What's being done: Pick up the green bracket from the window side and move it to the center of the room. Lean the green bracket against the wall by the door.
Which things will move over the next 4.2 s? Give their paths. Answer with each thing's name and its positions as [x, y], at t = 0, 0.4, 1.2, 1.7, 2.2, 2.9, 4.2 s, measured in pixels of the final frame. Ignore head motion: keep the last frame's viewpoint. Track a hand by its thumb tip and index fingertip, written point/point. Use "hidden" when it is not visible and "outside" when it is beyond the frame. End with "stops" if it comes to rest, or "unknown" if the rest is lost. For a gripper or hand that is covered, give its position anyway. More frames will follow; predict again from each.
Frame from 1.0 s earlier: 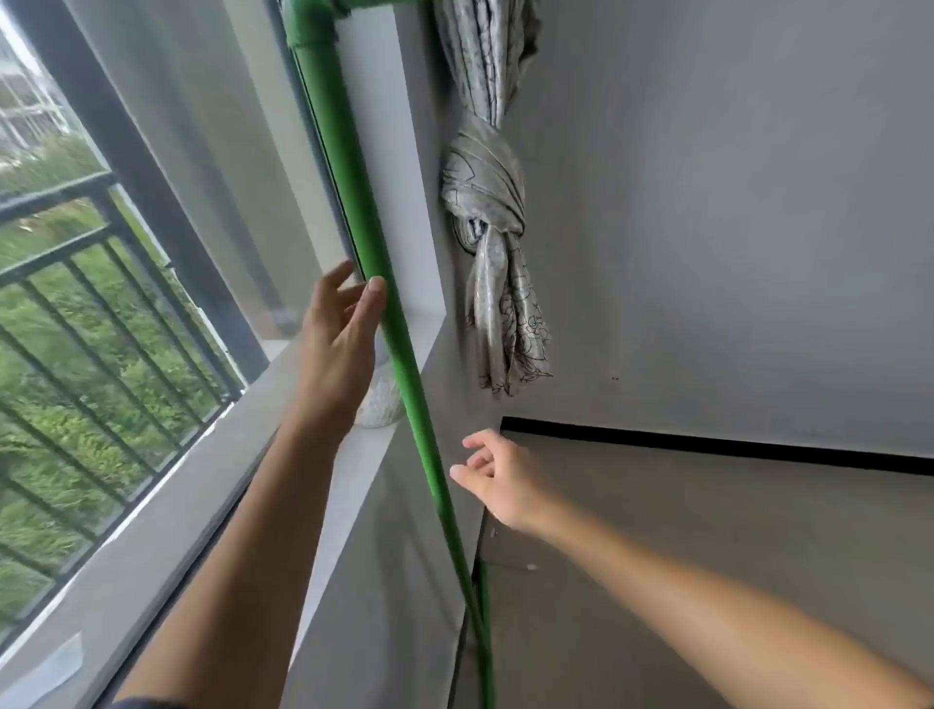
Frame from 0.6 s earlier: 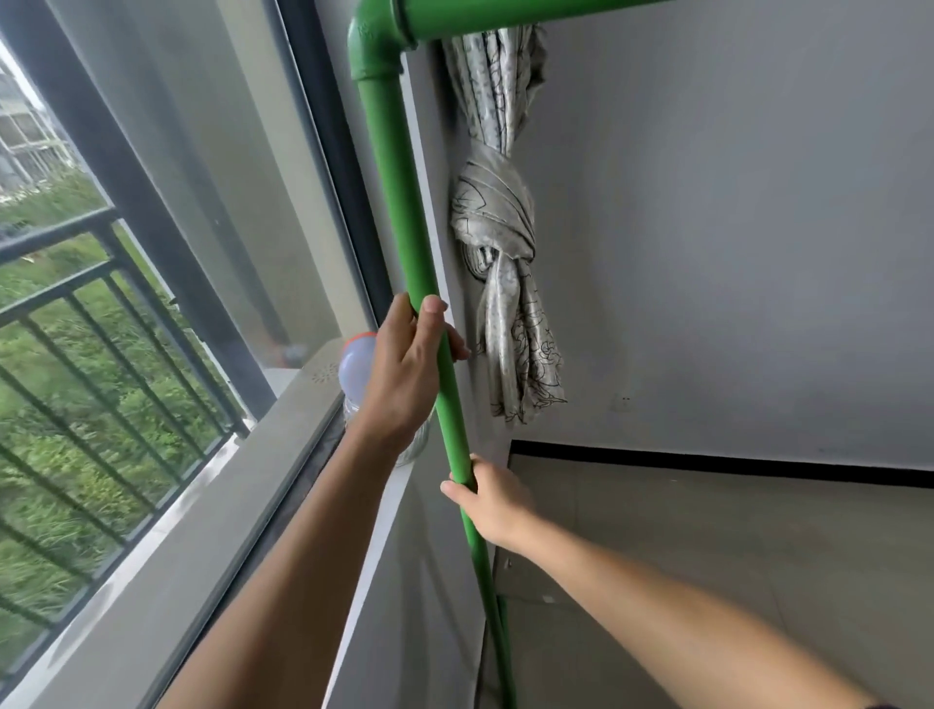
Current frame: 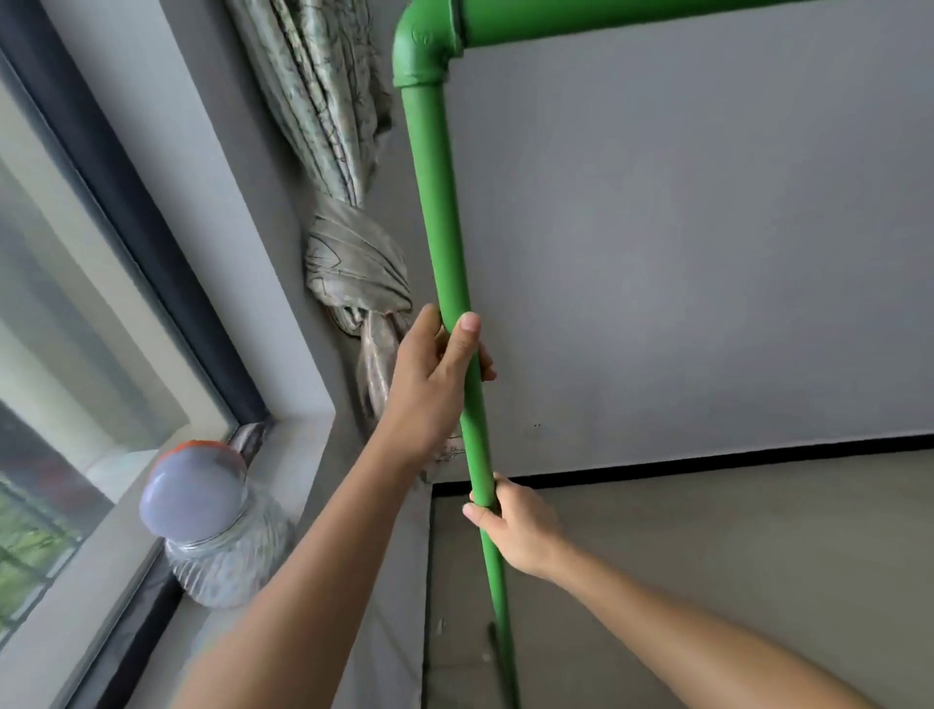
green pipe rack (bracket): [455, 292] [635, 221] outside outside outside outside outside
left hand: [471, 312]/[469, 335] [658, 266]/[642, 293] outside outside outside outside outside
right hand: [464, 503]/[476, 504] [580, 468]/[593, 477] [763, 443]/[762, 469] [882, 404]/[894, 427] outside outside outside

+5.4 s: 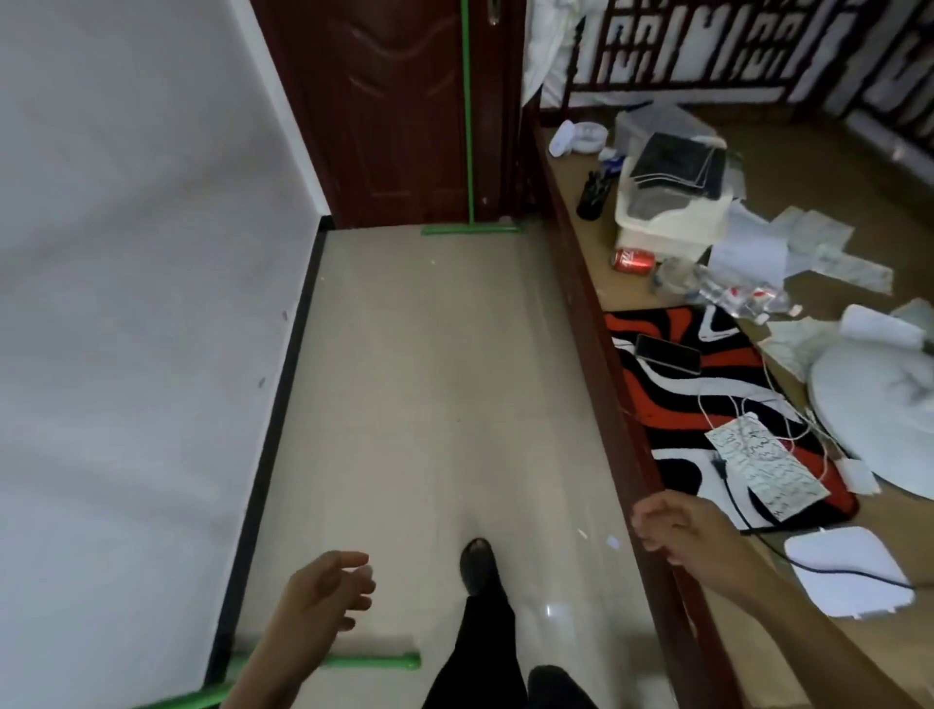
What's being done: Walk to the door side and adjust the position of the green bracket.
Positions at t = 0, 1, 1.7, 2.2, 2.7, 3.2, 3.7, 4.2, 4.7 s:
green pipe rack (bracket): [468, 117] [468, 117] [468, 117] [468, 117] outside outside outside outside outside
left hand: [363, 576]/[372, 572] [450, 131]/[456, 129] [429, 20]/[434, 18] outside outside outside outside outside outside
right hand: [636, 526]/[633, 522] [584, 141]/[582, 135] [510, 48]/[507, 47] outside outside outside outside outside outside

